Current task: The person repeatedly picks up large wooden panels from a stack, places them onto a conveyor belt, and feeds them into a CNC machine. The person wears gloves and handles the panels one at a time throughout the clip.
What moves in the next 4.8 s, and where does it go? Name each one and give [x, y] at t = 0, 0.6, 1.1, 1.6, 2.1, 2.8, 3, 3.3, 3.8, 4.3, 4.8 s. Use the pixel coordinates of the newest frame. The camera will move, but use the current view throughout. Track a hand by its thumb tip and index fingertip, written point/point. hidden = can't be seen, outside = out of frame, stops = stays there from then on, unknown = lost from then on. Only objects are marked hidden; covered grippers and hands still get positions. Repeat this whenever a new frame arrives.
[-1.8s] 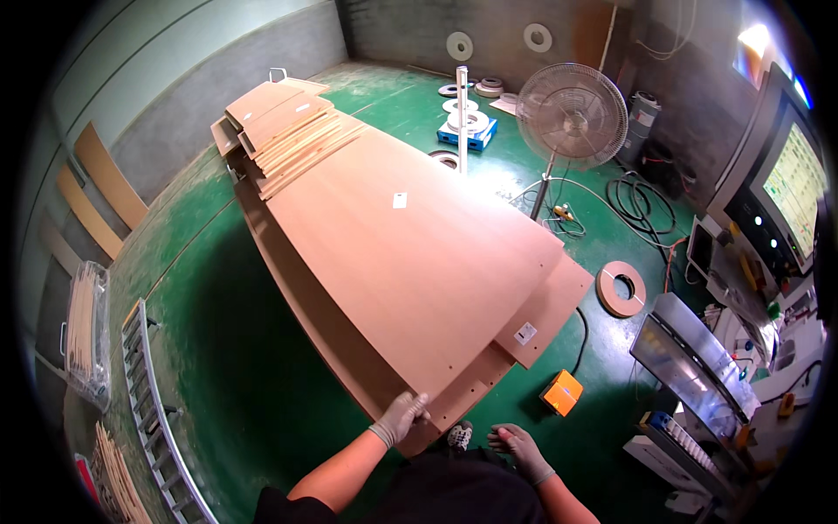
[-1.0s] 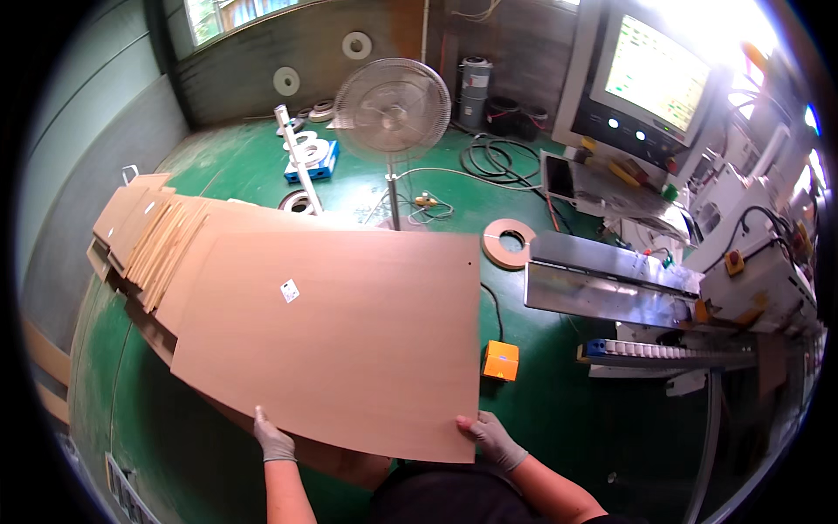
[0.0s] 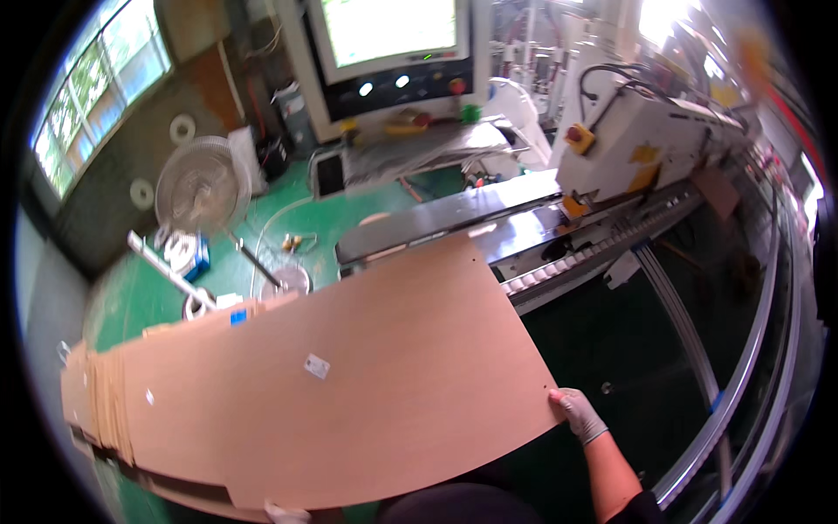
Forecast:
large wooden panel with white label: [380, 386] [466, 329] [541, 295] [719, 259] [676, 276] [777, 238] [698, 273] [736, 249] stops
large wooden panel with blue sticker: [177, 400] [177, 400] [177, 400] [177, 400] [177, 400] [177, 400] [177, 400] [177, 400] [166, 444] [176, 453] [211, 447]
left hand: [264, 488]/[277, 472] [342, 435]/[364, 422] [363, 462]/[400, 446] [468, 406]/[475, 407] [512, 401]/[513, 405] [392, 439]/[390, 448] [394, 478]/[392, 487] [325, 475]/[330, 470] [278, 472]/[289, 467] [325, 489]/[341, 485] [301, 500]/[313, 478]
right hand: [551, 392]/[544, 400] [533, 396]/[517, 392] [585, 358]/[575, 354] [641, 321]/[631, 310] [552, 369]/[543, 367] [611, 338]/[591, 324] [622, 328]/[606, 322] [585, 333]/[574, 335] [444, 440]/[442, 435] [456, 442]/[456, 438] [384, 469]/[386, 468]

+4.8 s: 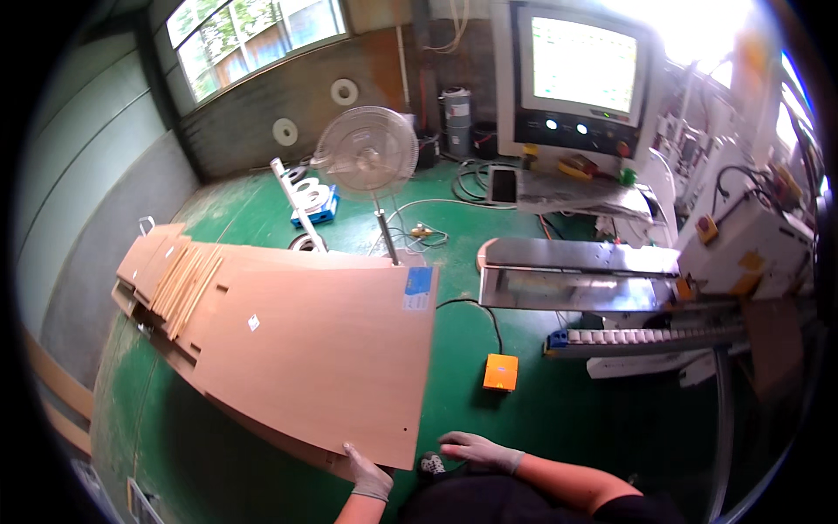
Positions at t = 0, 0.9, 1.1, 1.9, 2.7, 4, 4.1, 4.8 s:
large wooden panel with blue sticker: [321, 354] [447, 365] [480, 369] [584, 359] [660, 351] [703, 353] [701, 350] [730, 347]
long narrow wooden panel: hidden [281, 355] [281, 355] [281, 355] [281, 355] [281, 355] [281, 355] [259, 361]
left hand: [345, 442]/[367, 430] [290, 421]/[305, 412] [307, 419]/[324, 414] [416, 430]/[427, 423] [565, 461]/[552, 471] [387, 457]/[394, 460] [367, 452]/[376, 452] [343, 400]/[351, 402]
right hand: [446, 446]/[442, 448] [572, 425]/[563, 436] [591, 425]/[580, 431] [600, 435]/[594, 431] [698, 415]/[693, 404] [673, 418]/[661, 416] [682, 415]/[670, 414] [449, 446]/[449, 447]

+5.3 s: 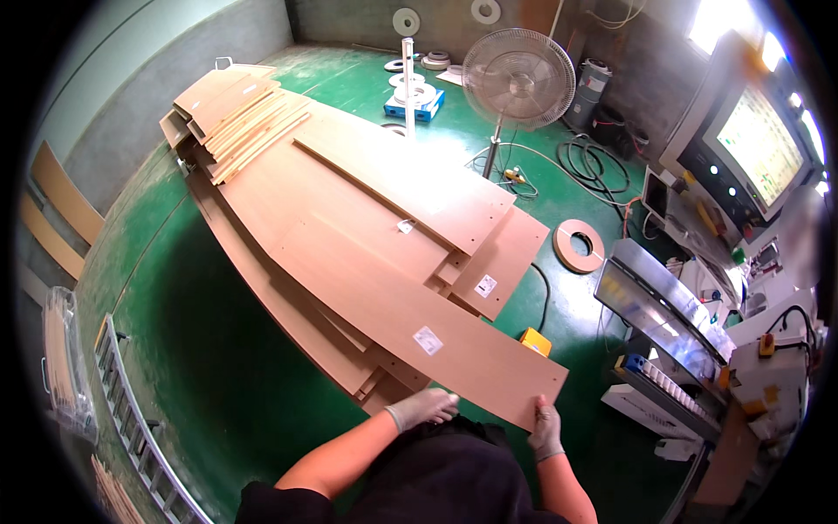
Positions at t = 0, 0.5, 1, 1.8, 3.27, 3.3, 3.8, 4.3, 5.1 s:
long narrow wooden panel: [412, 327] [545, 344] [647, 310] [673, 323] [706, 342] [706, 342] [704, 349] [719, 361] [724, 377]
left hand: [452, 397]/[456, 406] [422, 324]/[440, 321] [562, 298]/[565, 301] [578, 298]/[574, 319] [587, 292]/[591, 295] [592, 293]/[595, 297] [583, 282]/[577, 280] [587, 284]/[583, 278] [586, 287]/[576, 286]
right hand: [542, 398]/[535, 397] [623, 408]/[616, 408] [686, 373]/[690, 373] [689, 377]/[700, 375] [717, 407]/[712, 402] [715, 406]/[710, 401] [693, 381]/[686, 375] [692, 385]/[686, 380] [680, 383]/[679, 375]

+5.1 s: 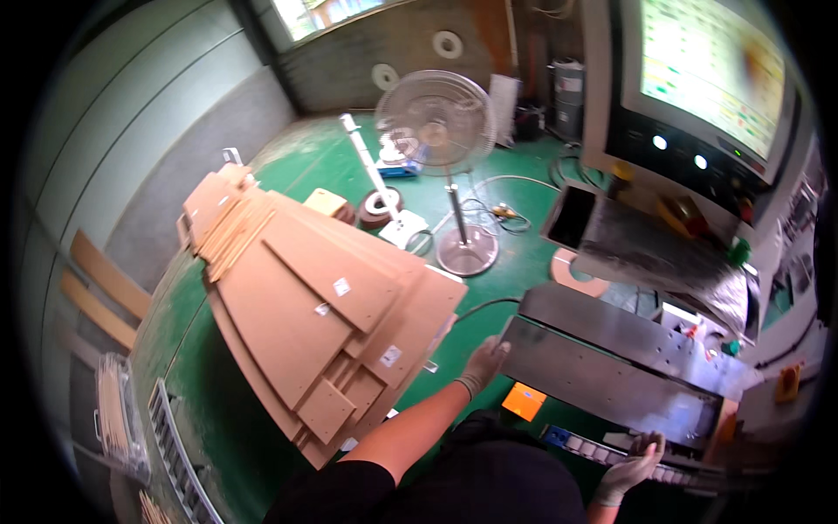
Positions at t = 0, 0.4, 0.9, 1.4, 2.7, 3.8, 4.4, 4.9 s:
long narrow wooden panel: [330, 272] [330, 272] [328, 275] [311, 308] [562, 380] [628, 395] [659, 403] [679, 410]
left hand: [504, 346]/[500, 344] [387, 343]/[395, 347] [375, 325]/[386, 329] [401, 404]/[415, 414] [414, 332]/[427, 332] [426, 356]/[420, 318] [509, 409]/[515, 352] [585, 375]/[585, 359]
right hand: [653, 447]/[654, 436] [570, 432]/[577, 426] [582, 421]/[589, 420] [432, 404]/[424, 393] [666, 457]/[667, 438] [679, 444]/[677, 430] [704, 449]/[702, 451] [710, 448]/[705, 463]

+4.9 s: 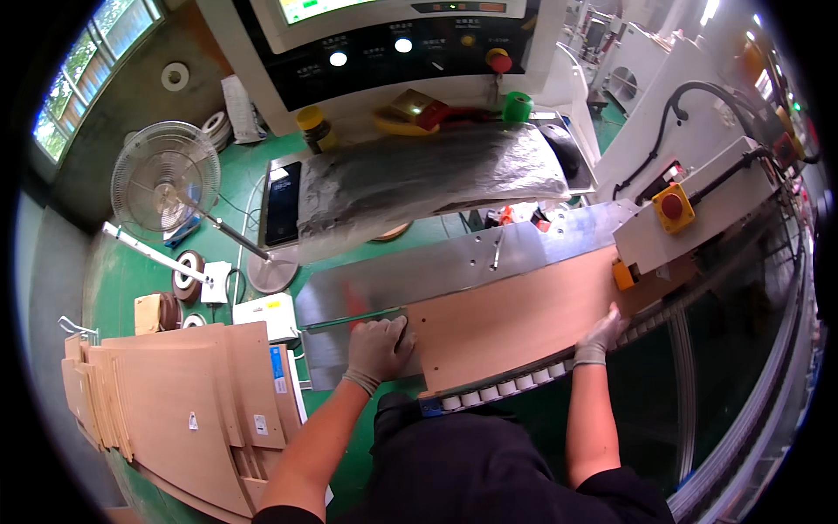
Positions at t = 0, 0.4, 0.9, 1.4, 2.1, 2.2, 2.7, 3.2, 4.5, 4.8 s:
long narrow wooden panel: [537, 314] [581, 297] [608, 285] [660, 283] hidden hidden hidden hidden hidden hidden
left hand: [411, 336]/[401, 320] [411, 322]/[405, 317] [412, 324]/[407, 319] [405, 342]/[404, 331] [228, 429]/[207, 420] [226, 423]/[202, 413] [200, 413]/[198, 410] [207, 421]/[205, 421] [202, 411]/[203, 414] [200, 409]/[202, 411]
right hand: [615, 302]/[623, 311] [598, 308]/[617, 303] [615, 315]/[627, 306] [570, 318]/[585, 304] [449, 355]/[456, 342] [453, 353]/[460, 341] [457, 350]/[464, 339] stops

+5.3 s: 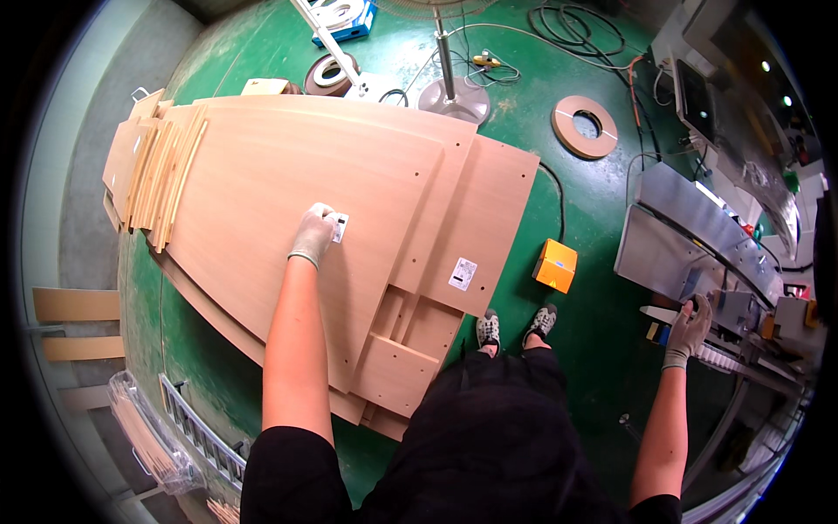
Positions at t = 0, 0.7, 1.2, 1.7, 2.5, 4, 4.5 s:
left hand: [333, 213]/[335, 218] [332, 216]/[331, 218] [334, 214]/[333, 220] [337, 217]/[336, 218] [336, 215]/[335, 217] [334, 210]/[316, 196] [352, 247]/[336, 219]
right hand: [692, 302]/[699, 297] [692, 301]/[699, 295] [692, 301]/[699, 295] [488, 288]/[479, 261] [355, 250]/[350, 214] stops

